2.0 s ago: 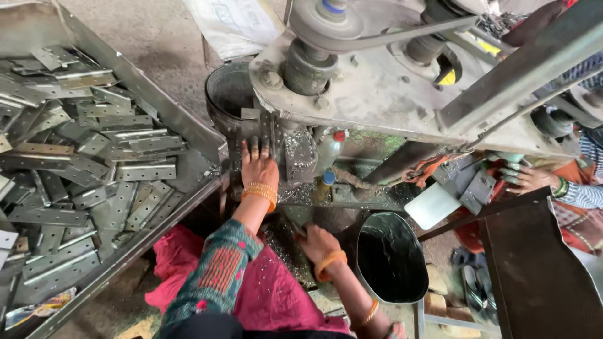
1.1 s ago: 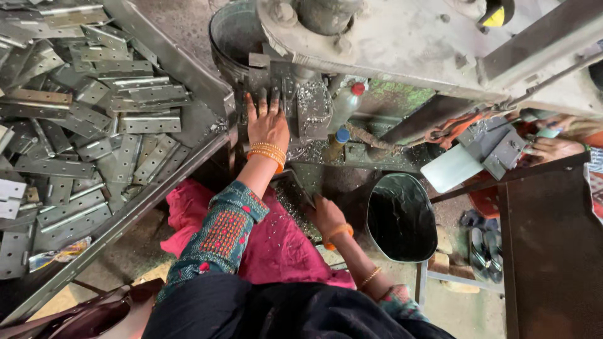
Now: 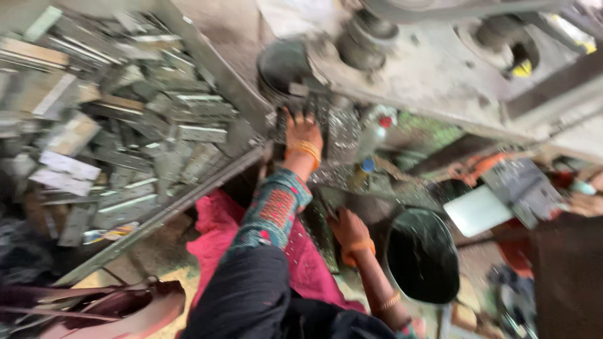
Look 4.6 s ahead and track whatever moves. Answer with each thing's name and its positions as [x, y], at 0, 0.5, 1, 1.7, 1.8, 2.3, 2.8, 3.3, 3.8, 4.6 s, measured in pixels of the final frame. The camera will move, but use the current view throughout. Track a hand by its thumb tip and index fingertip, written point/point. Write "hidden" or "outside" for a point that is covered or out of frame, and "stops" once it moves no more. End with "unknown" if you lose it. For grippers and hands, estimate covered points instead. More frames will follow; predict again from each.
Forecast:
bent metal lever handle: [326, 206] [323, 186] [325, 191] [322, 206] [316, 219] [312, 217] [309, 218] [305, 219] [313, 214] [313, 188]
steel hinge: [311, 111] [297, 137] [308, 128] [306, 118] [306, 119] [295, 122] [295, 128] [293, 127] [300, 110] hidden
steel hinge: [172, 162] [172, 162] [172, 162] [172, 162] [172, 162] [172, 162] [172, 162] [172, 162] [172, 162] [156, 150]
left hand: [314, 128]/[313, 118] [309, 159]/[309, 139] [318, 150]/[311, 146] [308, 142]/[306, 123] [309, 144]/[305, 127] [309, 150]/[299, 131] [291, 151]/[291, 143] [293, 151]/[290, 140] [303, 136]/[300, 127] [174, 158]/[165, 140]
right hand: [325, 216]/[335, 214] [330, 200]/[340, 198] [327, 200]/[337, 196] [320, 219]/[332, 212] [313, 233]/[323, 229] [315, 236]/[323, 232] [311, 237]/[319, 233] [313, 236]/[319, 232] [311, 229]/[325, 228] [327, 189]/[341, 193]

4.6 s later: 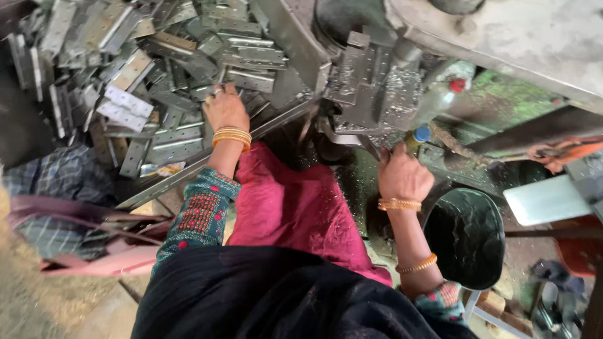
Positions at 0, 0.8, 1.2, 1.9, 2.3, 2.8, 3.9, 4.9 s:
bent metal lever handle: [369, 147] [372, 152] [373, 152] [361, 182] [361, 180] [364, 176] [380, 145] [367, 173]
steel hinge: [219, 89] [357, 83] [359, 85] [358, 82] [363, 78] [368, 70] [359, 88] [368, 84]
left hand: [233, 100]/[226, 81] [348, 96]/[356, 83] [358, 120]/[354, 120] [362, 114]/[360, 104] [367, 104]/[372, 85] [364, 94]/[365, 88] [362, 108]/[359, 95] [367, 112]/[367, 101]
right hand: [385, 150]/[399, 156] [378, 154]/[391, 156] [382, 166]/[390, 160] [356, 195]/[367, 197] [357, 194]/[369, 198] [359, 193]/[371, 197] [379, 148]/[390, 147] [365, 190]/[379, 191]

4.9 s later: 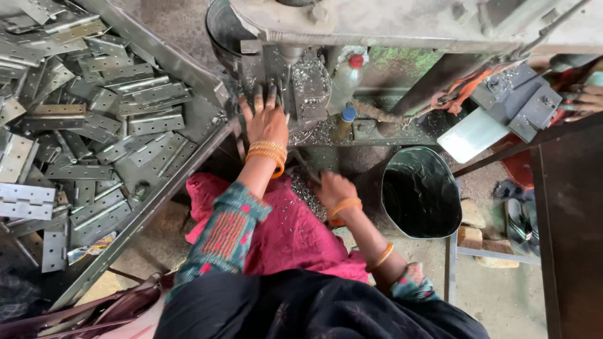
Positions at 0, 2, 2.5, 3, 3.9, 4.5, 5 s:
bent metal lever handle: [307, 169] [282, 148] [281, 147] [287, 146] [281, 147] stops
right hand: [311, 185]/[325, 180] [288, 156]/[293, 145] [290, 153]/[295, 142] [302, 156]/[306, 147] [297, 160]/[301, 149] stops

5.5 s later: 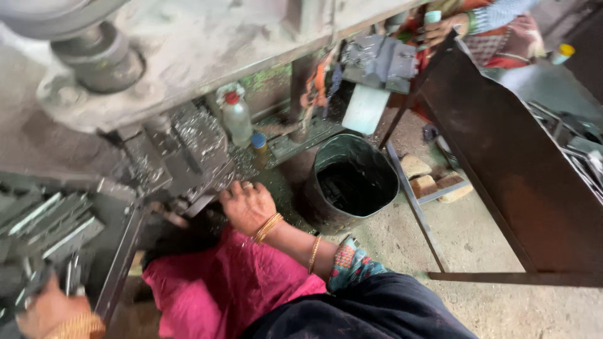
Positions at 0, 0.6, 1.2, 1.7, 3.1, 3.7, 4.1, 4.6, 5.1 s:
bent metal lever handle: [205, 202] [235, 199] [248, 206] [250, 202] [232, 197] [241, 192] [251, 207] [250, 200] [250, 209]
steel hinge: [52, 278] [184, 170] [176, 154] [167, 141] [180, 148] [172, 147] [173, 146] [166, 135] [168, 130]
left hand: [79, 281]/[52, 263] [207, 181]/[193, 173] [202, 170]/[189, 164] [187, 162]/[185, 158] [201, 163]/[195, 162] [195, 168]/[181, 153] [197, 167]/[188, 156] [184, 162]/[184, 156] [186, 151]/[179, 143]
right hand: [230, 204]/[229, 195] [250, 200]/[251, 190] [259, 220]/[272, 212] [262, 218]/[271, 208] [234, 188]/[242, 181] [248, 201]/[252, 186] [256, 217]/[268, 207] stops

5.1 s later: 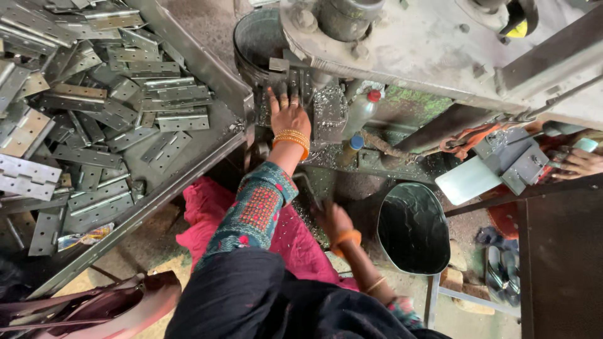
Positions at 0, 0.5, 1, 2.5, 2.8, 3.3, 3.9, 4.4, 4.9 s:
bent metal lever handle: [311, 193] [314, 172] [311, 167] [310, 178] [309, 197] [310, 191] [311, 199] [311, 169] [312, 170]
steel hinge: [167, 150] [152, 138] [159, 136] [289, 100] [290, 95] [292, 85] [295, 89] [277, 121] [280, 115]
left hand: [300, 111]/[298, 100] [186, 134]/[175, 124] [182, 144]/[156, 135] [302, 138]/[291, 118] [302, 133]/[292, 115] [293, 124]/[296, 118] [297, 108]/[295, 98] [293, 138]/[295, 126] [294, 140]/[291, 135]
right hand: [314, 202]/[326, 202] [329, 172]/[339, 159] [324, 169]/[332, 159] [313, 193]/[324, 183] [308, 210]/[320, 207] [309, 208]/[320, 206] [312, 207]/[325, 209] [320, 163]/[332, 154] [320, 164]/[328, 159]

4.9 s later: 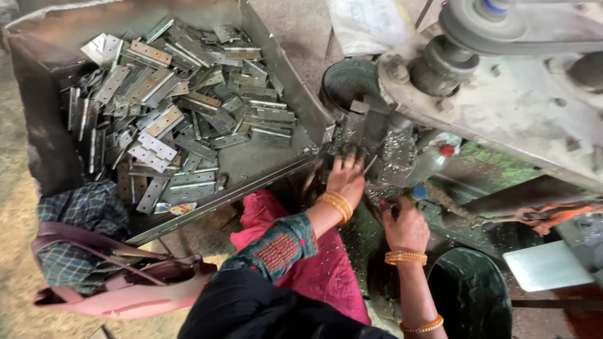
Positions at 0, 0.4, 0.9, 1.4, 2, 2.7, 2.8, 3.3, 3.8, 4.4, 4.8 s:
bent metal lever handle: [374, 209] [375, 214] [369, 227] [368, 229] [362, 236] [368, 233] [368, 233] [372, 223] [367, 229] [369, 238] [373, 206]
steel hinge: [356, 151] [369, 136] [369, 138] [368, 140] [369, 138] [371, 133] [373, 133] [374, 129] [372, 128] [369, 130] hidden
left hand: [362, 177]/[360, 172] [370, 163]/[368, 150] [370, 167]/[365, 156] [368, 168]/[366, 148] [365, 167]/[365, 158] [368, 161]/[369, 144] [369, 161]/[372, 142] [373, 152]/[376, 133] [370, 151]/[370, 140] [372, 148]/[372, 132] [292, 140]/[286, 127]
right hand: [384, 206]/[393, 203] [376, 222]/[389, 219] [365, 243]/[373, 239] [363, 240]/[375, 243] [359, 247]/[370, 245] [364, 240]/[376, 244] [364, 241]/[375, 244] [365, 234]/[378, 239] [365, 235]/[379, 236] [360, 244]/[371, 244] [382, 215]/[397, 217]

